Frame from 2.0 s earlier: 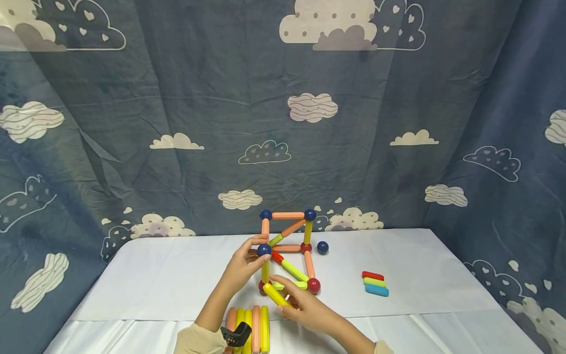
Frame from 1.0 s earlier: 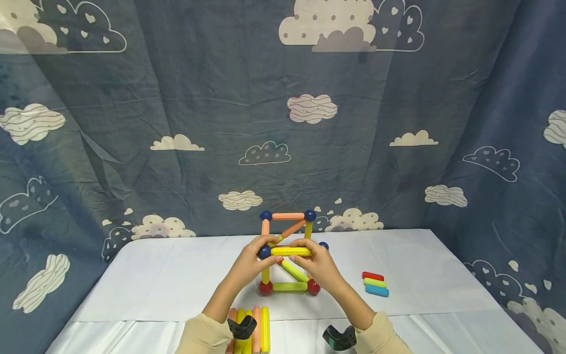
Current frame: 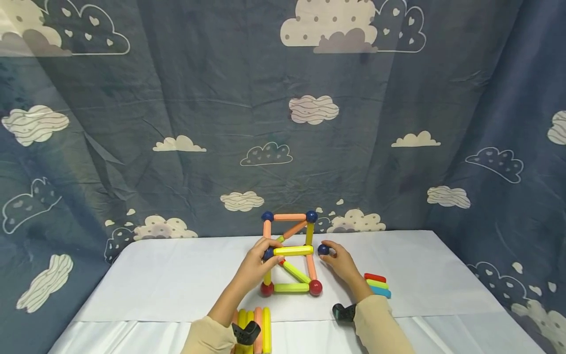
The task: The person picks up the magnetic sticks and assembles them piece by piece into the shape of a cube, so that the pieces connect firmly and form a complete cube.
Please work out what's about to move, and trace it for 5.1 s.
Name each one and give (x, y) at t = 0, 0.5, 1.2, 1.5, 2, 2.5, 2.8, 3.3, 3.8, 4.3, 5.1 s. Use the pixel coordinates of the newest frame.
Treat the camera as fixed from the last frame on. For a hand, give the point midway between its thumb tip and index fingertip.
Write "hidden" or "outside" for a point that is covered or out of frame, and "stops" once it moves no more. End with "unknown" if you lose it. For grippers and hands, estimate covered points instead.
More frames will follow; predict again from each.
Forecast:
long yellow stick: (267, 330) (267, 330) (267, 330) (267, 330) (267, 330) (267, 330) (275, 325) (319, 274) (318, 272) stops
long peach stick: (235, 319) (235, 319) (235, 319) (235, 319) (235, 319) (235, 319) (235, 319) (235, 319) (235, 319) (235, 319) (234, 331)
long yellow stick: (242, 320) (242, 320) (242, 320) (242, 320) (242, 320) (242, 320) (242, 320) (242, 320) (242, 320) (242, 320) (243, 332)
long yellow stick: (250, 318) (250, 318) (250, 318) (250, 318) (250, 318) (250, 318) (250, 318) (250, 318) (250, 318) (250, 318) (252, 333)
left hand: (291, 250) (291, 251) (291, 251) (291, 251) (291, 251) (291, 251) (291, 251) (291, 252) (290, 252) (286, 248) (251, 321)
right hand: (328, 248) (333, 240) (327, 245) (331, 253) (287, 314) (274, 324) (281, 310) (323, 266) (323, 263) (331, 258) (374, 287)

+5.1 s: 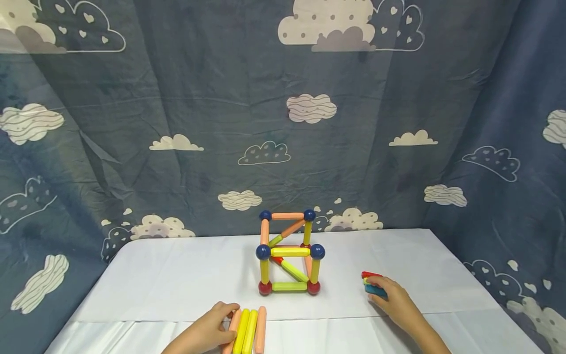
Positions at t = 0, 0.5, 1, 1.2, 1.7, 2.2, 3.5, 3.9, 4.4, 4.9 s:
long yellow stick: (290, 252) (290, 252) (290, 252) (290, 252) (290, 252) (290, 252) (291, 250) (288, 250) (276, 244) (274, 243)
dark blue ball: (317, 252) (317, 252) (317, 252) (317, 252) (317, 252) (317, 252) (317, 249) (315, 252) (295, 257) (291, 258)
long yellow stick: (315, 270) (315, 270) (315, 270) (315, 270) (315, 270) (315, 270) (315, 270) (313, 271) (294, 277) (289, 277)
long peach stick: (233, 330) (252, 331) (255, 301) (260, 285) (280, 277) (285, 275) (285, 265) (282, 264) (270, 255) (271, 260)
short blue stick: (376, 291) (376, 294) (342, 286) (316, 287) (302, 281) (304, 282) (305, 278) (301, 277) (283, 276) (281, 278)
long yellow stick: (241, 331) (262, 332) stops
long yellow stick: (250, 332) (272, 333) stops
long peach stick: (260, 330) (281, 331) stops
left hand: (249, 320) (268, 322) (267, 285) (269, 277) (284, 274) (291, 271) (280, 252) (277, 249) (264, 231) (290, 246)
right hand: (372, 286) (376, 291) (343, 284) (321, 285) (306, 281) (301, 276) (319, 254) (319, 253) (301, 258) (327, 233)

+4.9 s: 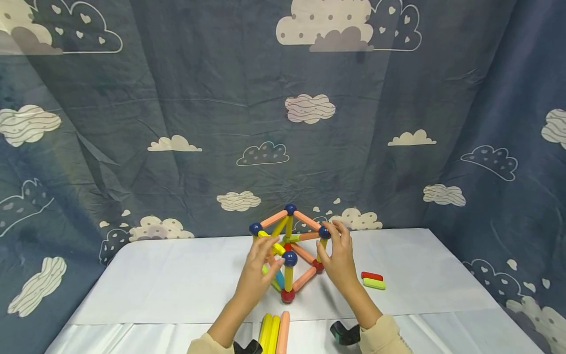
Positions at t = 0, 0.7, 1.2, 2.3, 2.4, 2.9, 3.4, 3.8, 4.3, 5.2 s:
long yellow stick: (273, 244) (260, 234) stops
dark blue ball: (290, 259) (265, 256) (257, 254) stops
long yellow stick: (288, 278) (266, 276) (259, 273) stops
long yellow stick: (265, 333) (265, 333) (265, 333) (259, 332) (258, 328) (267, 288) (270, 263) (283, 255) stops
left hand: (289, 247) (280, 252) (266, 251) (278, 322) (278, 313) (274, 278) (272, 265) (283, 256) (283, 254) (284, 310)
right hand: (327, 233) (321, 248) (323, 253) (374, 283) (374, 283) (372, 285) (350, 271) (316, 255) (313, 253) (364, 272)

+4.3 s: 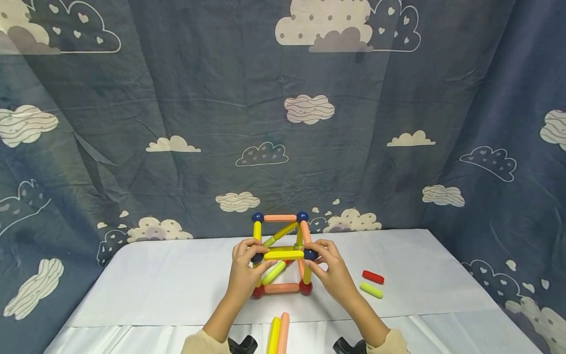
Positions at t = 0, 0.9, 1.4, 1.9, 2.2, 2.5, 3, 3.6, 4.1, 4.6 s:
long yellow stick: (275, 335) (275, 335) (268, 337) (263, 310) (268, 289) (277, 281) (278, 278) (277, 268) stops
short lime green stick: (371, 290) (367, 288) (366, 287) (322, 287) (299, 285) (298, 283) stops
left hand: (282, 255) (284, 312) (283, 329) (274, 295) (274, 286) (278, 279) (276, 271) (271, 255) (271, 254) (264, 280)
right hand: (312, 254) (363, 273) (365, 284) (325, 286) (303, 285) (298, 283) (291, 279) (291, 272) (292, 272) (325, 280)

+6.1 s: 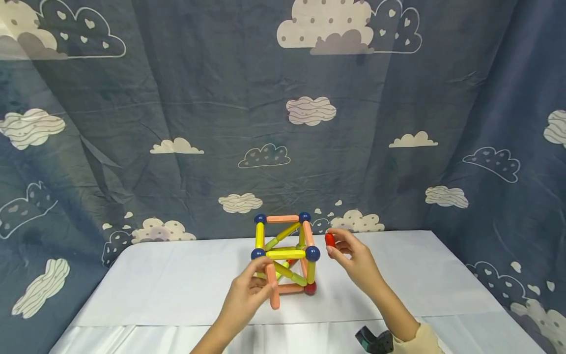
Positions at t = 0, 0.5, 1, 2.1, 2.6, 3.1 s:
long peach stick: (272, 286) (262, 226) (279, 216) (273, 223) (277, 219) (276, 225)
short red stick: (330, 240) (303, 233) (298, 236) (299, 239) (295, 235) (297, 243)
left hand: (285, 270) (267, 213) (282, 203) (284, 217) (278, 208) (274, 219)
right hand: (335, 240) (305, 231) (303, 236) (302, 237) (295, 230) (288, 226)

